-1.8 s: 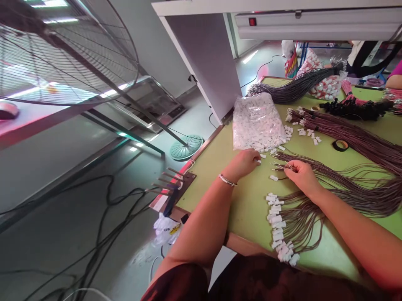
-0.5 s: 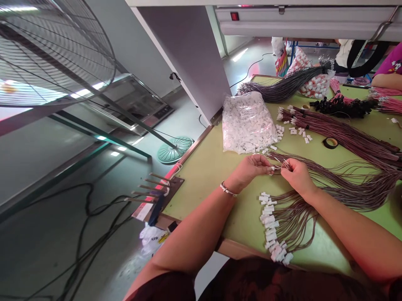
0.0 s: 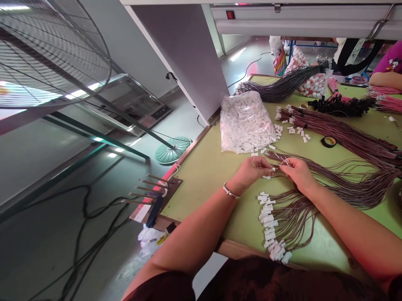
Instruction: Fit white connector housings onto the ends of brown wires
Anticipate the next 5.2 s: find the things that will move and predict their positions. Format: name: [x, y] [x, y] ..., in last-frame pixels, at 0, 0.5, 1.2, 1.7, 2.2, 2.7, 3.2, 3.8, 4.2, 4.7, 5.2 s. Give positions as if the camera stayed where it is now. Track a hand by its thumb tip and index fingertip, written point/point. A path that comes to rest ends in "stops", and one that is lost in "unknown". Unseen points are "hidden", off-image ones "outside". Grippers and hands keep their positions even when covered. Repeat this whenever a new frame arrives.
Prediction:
white connector housing: [273, 169] [274, 168] [276, 170] [274, 204] hidden hidden hidden hidden hidden hidden hidden
white connector housing: hidden hidden hidden hidden [256, 155] [270, 165] [271, 166] [271, 166] [274, 169] stops
left hand: [276, 172]/[270, 170] [276, 171]/[271, 169] [278, 169]/[271, 169] [272, 207]/[276, 202] [256, 157]/[259, 158] [272, 163]/[272, 162] [272, 159]/[271, 167] [273, 160]/[273, 165] [277, 170]/[278, 170] stops

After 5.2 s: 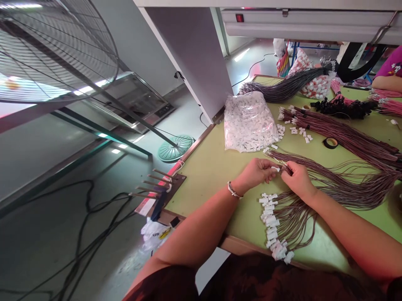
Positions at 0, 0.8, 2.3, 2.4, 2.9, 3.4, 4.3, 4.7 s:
white connector housing: [276, 169] [276, 167] [266, 185] stops
left hand: [280, 171]/[280, 171] [276, 170]/[279, 168] [250, 146]/[255, 146] [257, 142]/[256, 133] [258, 153]/[261, 147] [268, 160]/[273, 161] [271, 160]/[271, 160] [270, 165]/[272, 162]
right hand: [284, 173]/[286, 175] [285, 171]/[287, 173] [280, 167]/[280, 171] stops

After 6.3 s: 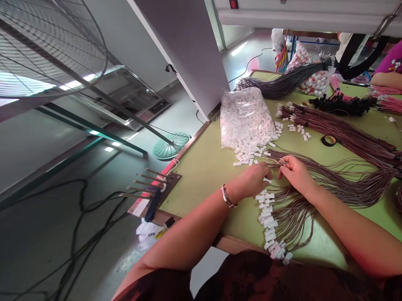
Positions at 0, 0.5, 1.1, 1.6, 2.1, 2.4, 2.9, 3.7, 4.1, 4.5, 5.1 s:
white connector housing: [267, 179] [265, 161] [269, 163] [273, 166] [277, 169] [269, 182] [260, 182] stops
white connector housing: hidden hidden hidden hidden hidden hidden [259, 165] [272, 164] [272, 166] stops
left hand: [266, 180]/[271, 181] [267, 160]/[265, 158] [270, 166]/[270, 157] [274, 169]/[274, 165] [274, 172]/[276, 172] [269, 184]/[271, 185] [258, 164]/[261, 166] [272, 167]/[271, 162] [273, 169]/[275, 162] [275, 171]/[277, 168] [275, 172]/[276, 167]
right hand: [281, 168]/[278, 163] [281, 168]/[281, 171] [283, 168]/[283, 171] [281, 170]/[282, 173] [280, 172]/[281, 175] [280, 166]/[279, 169] [281, 169]/[278, 166] [282, 169]/[284, 173] stops

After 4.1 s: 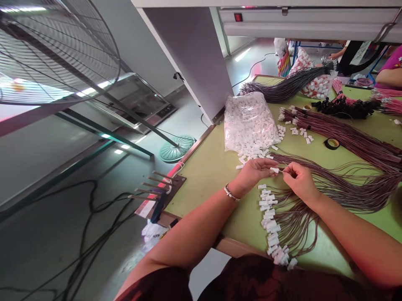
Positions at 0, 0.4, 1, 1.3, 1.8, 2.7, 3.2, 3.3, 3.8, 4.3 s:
white connector housing: [274, 170] [275, 172] [275, 172] [279, 175] [279, 173] [278, 173] [281, 173] [280, 173] [276, 203] hidden
left hand: [276, 173]/[277, 165] [278, 175]/[280, 171] [278, 175]/[279, 170] [281, 177]/[281, 174] [279, 175]/[279, 173] [281, 170]/[278, 174] [281, 174]/[279, 176] [281, 174]/[279, 176] [273, 197]/[274, 200] [257, 165]/[257, 171]

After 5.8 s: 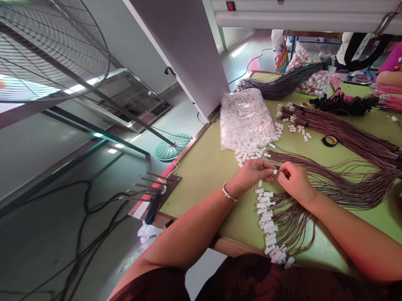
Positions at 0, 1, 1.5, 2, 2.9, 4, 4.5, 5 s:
white connector housing: [274, 171] [278, 172] [276, 172] [275, 172] [259, 190] stops
white connector housing: hidden hidden hidden hidden [258, 162] [265, 160] [268, 166] [269, 167]
left hand: [278, 172]/[275, 171] [275, 173]/[277, 174] [276, 173]/[275, 174] [273, 169]/[272, 167] [261, 157]/[258, 160] [268, 163]/[268, 154] [270, 165]/[271, 164] [271, 165]/[266, 167]
right hand: [282, 174]/[281, 175] [280, 174]/[282, 176] [281, 174]/[282, 176] [283, 175]/[283, 177] [279, 164]/[277, 165] [282, 166]/[282, 167] [282, 167]/[280, 170] [283, 168]/[281, 171]

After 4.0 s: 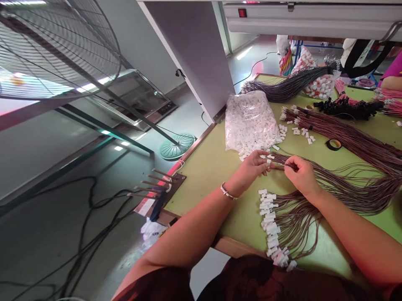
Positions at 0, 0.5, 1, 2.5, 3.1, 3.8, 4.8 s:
white connector housing: [269, 161] [272, 168] [273, 169] [280, 173] [280, 172] [272, 195] [272, 195]
white connector housing: hidden hidden hidden hidden hidden [253, 157] [274, 168]
left hand: [272, 165]/[273, 156] [274, 167]/[275, 166] [275, 167]/[270, 168] [283, 176]/[277, 176] [282, 174]/[277, 173] [259, 161]/[260, 164] [275, 166]/[273, 166]

